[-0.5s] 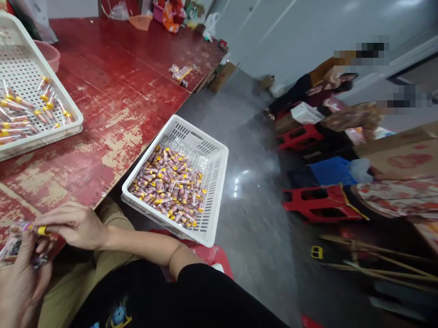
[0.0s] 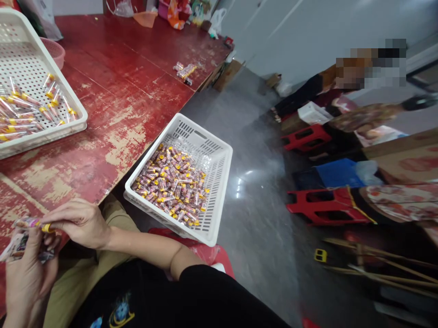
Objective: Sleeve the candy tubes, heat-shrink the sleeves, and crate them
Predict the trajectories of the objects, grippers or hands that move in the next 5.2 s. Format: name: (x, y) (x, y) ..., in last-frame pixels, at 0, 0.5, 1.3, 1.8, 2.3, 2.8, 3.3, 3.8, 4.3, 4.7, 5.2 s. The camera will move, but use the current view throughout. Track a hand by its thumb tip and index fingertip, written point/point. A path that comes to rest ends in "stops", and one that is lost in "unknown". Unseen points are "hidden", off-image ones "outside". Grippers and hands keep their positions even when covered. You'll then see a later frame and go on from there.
bunch of printed shrink sleeves: (21, 245) (18, 244) (11, 253) outside (22, 244) (18, 255) (8, 254) outside (3, 276) outside outside
yellow-capped candy tube: (37, 224) (38, 222) (49, 223) (38, 225) (49, 219) (70, 198) stops
yellow-capped candy tube: hidden hidden hidden hidden hidden hidden (37, 165) (63, 220) (64, 225) (59, 223) (48, 247)
left hand: (49, 223)/(34, 225) (49, 225)/(33, 224) (33, 227)/(29, 221) (16, 235)/(17, 229) (38, 220)/(33, 213) (16, 239)/(17, 236) (3, 234)/(8, 238) (0, 245)/(7, 250) (11, 251)/(22, 256) outside/(15, 260) (3, 258)/(24, 256)
right hand: (46, 223)/(40, 226) (48, 221)/(42, 220) (54, 225)/(52, 220) (40, 230)/(35, 227) (50, 225)/(47, 223) (50, 162)/(43, 159) (19, 179)/(18, 177) (26, 232)/(47, 234) (29, 246)/(41, 240) (39, 233)/(40, 228) (60, 253)/(34, 246)

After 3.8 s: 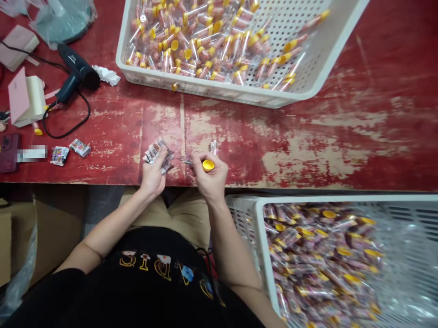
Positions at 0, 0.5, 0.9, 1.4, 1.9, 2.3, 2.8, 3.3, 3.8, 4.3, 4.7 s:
bunch of printed shrink sleeves: (157, 156) (160, 166) (157, 165) (161, 168) (168, 176) (171, 176) (168, 169) (167, 170) (172, 169) (161, 169) (157, 162)
yellow-capped candy tube: (207, 165) (201, 168) (220, 170) (191, 176) (189, 174) (193, 174) (192, 174) (193, 176) (199, 177) (219, 146) (219, 146)
left hand: (170, 145)/(165, 150) (179, 157)/(172, 163) (175, 152)/(168, 162) (183, 160)/(177, 166) (196, 172)/(183, 177) (200, 178)/(187, 177) (190, 162)/(186, 166) (190, 162)/(184, 160) (197, 165)/(187, 159) (173, 156)/(170, 155) (165, 151)/(165, 150)
right hand: (193, 153)/(192, 165) (181, 162)/(184, 164) (232, 172)/(215, 162) (199, 190)/(203, 171) (198, 183)/(199, 175) (202, 184)/(204, 180) (201, 184)/(200, 179) (203, 186)/(203, 182) (208, 184)/(210, 184) (231, 147)/(235, 138) (220, 121)/(225, 112)

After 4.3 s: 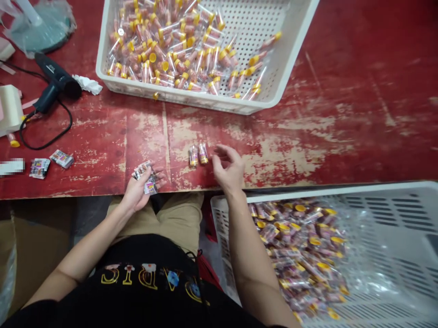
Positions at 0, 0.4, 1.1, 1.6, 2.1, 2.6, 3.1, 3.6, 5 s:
bunch of printed shrink sleeves: (145, 178) (141, 171) (146, 166) (147, 171) (149, 173) (146, 172) (145, 172) (147, 173) (158, 182)
yellow-capped candy tube: hidden hidden (174, 160) (188, 158) (187, 161) (192, 164) (193, 169) (176, 180) (206, 154)
left hand: (156, 165)/(154, 163) (149, 160)/(149, 159) (155, 152)/(153, 155) (151, 159)/(149, 157) (160, 161)/(159, 163) (169, 162)/(158, 171) (164, 161)/(151, 178) (171, 168)/(162, 173) (165, 172)/(167, 165)
right hand: (210, 153)/(213, 144) (198, 129)/(202, 121) (153, 164)/(159, 162) (170, 159)/(173, 158) (168, 166)/(171, 159) (167, 163)/(174, 161) (199, 172)/(197, 157) (185, 192)/(185, 175) (214, 162)/(214, 158)

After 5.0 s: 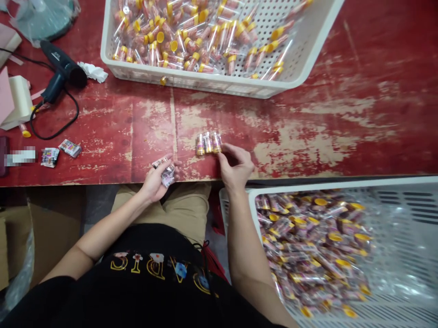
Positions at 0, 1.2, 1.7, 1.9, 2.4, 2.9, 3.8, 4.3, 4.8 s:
bunch of printed shrink sleeves: (165, 171) (151, 164) (157, 163) (158, 165) (147, 150) (137, 140) (147, 160) (143, 161) (150, 162)
yellow-capped candy tube: hidden hidden hidden hidden hidden hidden (193, 175) (206, 166) (181, 172)
left hand: (171, 160)/(174, 153) (172, 152)/(163, 166) (177, 155)/(168, 164) (180, 159)/(172, 161) (167, 137)/(159, 148) (160, 129)/(151, 132) (166, 154)/(159, 159) (161, 153)/(153, 163) (170, 156)/(165, 163)
right hand: (225, 151)/(226, 146) (174, 163)/(181, 158) (175, 158)/(177, 150) (180, 148)/(184, 146) (171, 132)/(175, 143) (200, 59)/(214, 58) (182, 160)/(181, 163) (209, 159)/(200, 150) (194, 186)/(192, 165)

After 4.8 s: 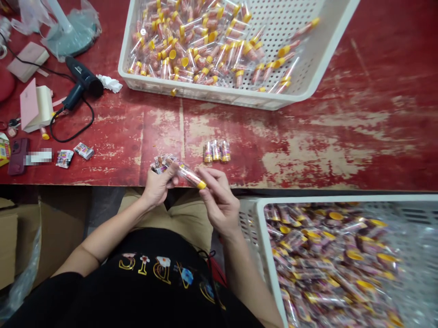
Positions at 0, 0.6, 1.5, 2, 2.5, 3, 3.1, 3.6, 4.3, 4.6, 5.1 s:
bunch of printed shrink sleeves: (161, 165) (168, 173) (172, 169) (168, 164) (165, 160) (159, 165) (157, 163) (162, 167) (161, 170) (163, 166) (172, 171)
yellow-capped candy tube: (190, 176) (187, 174) (249, 152) (232, 150) stops
yellow-capped candy tube: hidden hidden hidden hidden (195, 155) (201, 166) (211, 161) (204, 181) (208, 172) (193, 175) (193, 171)
left hand: (181, 160)/(175, 167) (193, 172)/(184, 157) (182, 149)/(184, 150) (180, 152)/(179, 154) (175, 147)/(176, 150) (174, 153)/(167, 160) (174, 153)/(166, 159) (180, 159)/(172, 163) (176, 157)/(171, 166) (183, 159)/(177, 161) (198, 173)/(187, 156)
right hand: (202, 190)/(201, 169) (198, 185)/(197, 177) (252, 162)/(252, 160) unknown

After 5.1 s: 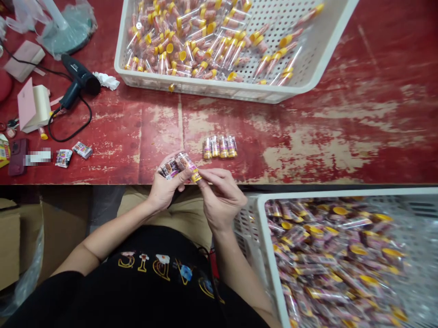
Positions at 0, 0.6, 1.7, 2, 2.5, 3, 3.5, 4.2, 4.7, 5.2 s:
bunch of printed shrink sleeves: (169, 169) (177, 169) (165, 158) (158, 160) (151, 161) (157, 161) (165, 163) (171, 166) (166, 167) (155, 155)
yellow-capped candy tube: (190, 169) (237, 148) (242, 142) stops
yellow-capped candy tube: hidden hidden (193, 148) (197, 156) (211, 155) (195, 172) (190, 168) (191, 165) (195, 140) (195, 140)
left hand: (195, 170)/(184, 153) (193, 157)/(190, 150) (177, 146)/(171, 151) (175, 152)/(169, 158) (172, 148)/(163, 157) (179, 153)/(171, 156) (190, 158)/(180, 162) (196, 164)/(187, 161) (175, 154)/(174, 155) (166, 143)/(162, 147)
right hand: (198, 178)/(199, 170) (242, 157)/(243, 152) (180, 151)/(184, 155) (178, 156)/(183, 157) (210, 154)/(200, 150) (202, 179)/(207, 169) (198, 183)/(200, 166) (199, 175)/(199, 173) (205, 148)/(203, 141) (203, 63)/(207, 70)

